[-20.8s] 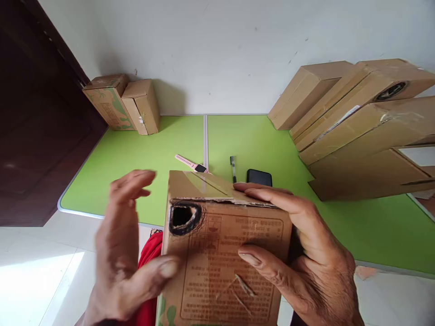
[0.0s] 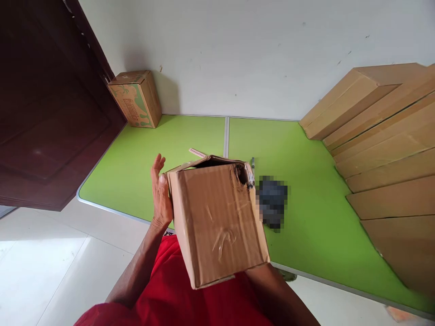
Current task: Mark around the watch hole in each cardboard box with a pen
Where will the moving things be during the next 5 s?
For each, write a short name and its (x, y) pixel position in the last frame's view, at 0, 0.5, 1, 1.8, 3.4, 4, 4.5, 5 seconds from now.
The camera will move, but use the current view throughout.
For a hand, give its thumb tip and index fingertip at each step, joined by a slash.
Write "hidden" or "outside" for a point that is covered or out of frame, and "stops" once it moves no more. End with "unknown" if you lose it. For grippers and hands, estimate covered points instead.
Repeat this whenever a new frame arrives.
small plain cardboard box: hidden (189, 181) (202, 176) (220, 240) (225, 224) (233, 232) stops
black and translucent pen: (253, 169) (253, 169) (253, 169) (253, 169) (255, 167) (346, 253) (335, 260) (414, 238)

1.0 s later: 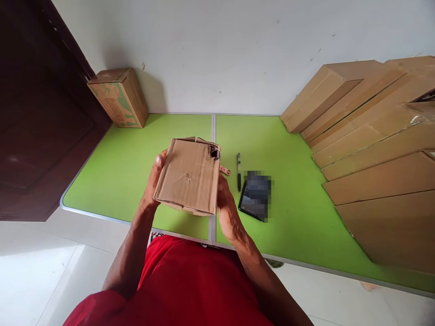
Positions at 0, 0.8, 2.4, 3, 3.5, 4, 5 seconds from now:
small plain cardboard box: (189, 176) (204, 240) (210, 223) (217, 230) (217, 229) (219, 229) (204, 221)
black and translucent pen: (239, 171) (239, 171) (242, 163) (312, 244) (305, 250) (369, 224) (248, 159)
left hand: (161, 154)/(179, 158) (192, 228)/(176, 193) (196, 193)/(182, 184) (222, 217)/(196, 184) (229, 214)/(199, 181) (223, 206)/(198, 185) (193, 193)/(179, 179)
right hand: (216, 182)/(207, 165) (225, 218)/(218, 184) (239, 176)/(241, 177) (266, 228)/(252, 216) (242, 227)/(239, 225) (345, 201)/(319, 207) (249, 189)/(269, 189)

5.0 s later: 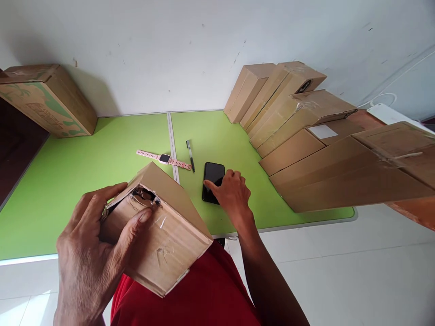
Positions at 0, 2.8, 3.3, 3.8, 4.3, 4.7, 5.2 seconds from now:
small plain cardboard box: (160, 228) hidden (128, 228) (129, 229) (128, 227) (129, 229) (128, 225)
black smartphone: (213, 182) (182, 255) (190, 244) (189, 239) (188, 245) (189, 246) (193, 252)
right hand: (207, 180)/(223, 176) (232, 235)/(210, 268) (227, 225)/(165, 221) (227, 216)/(158, 225) (223, 230)/(195, 234) (222, 225)/(189, 236) (236, 235)/(185, 239)

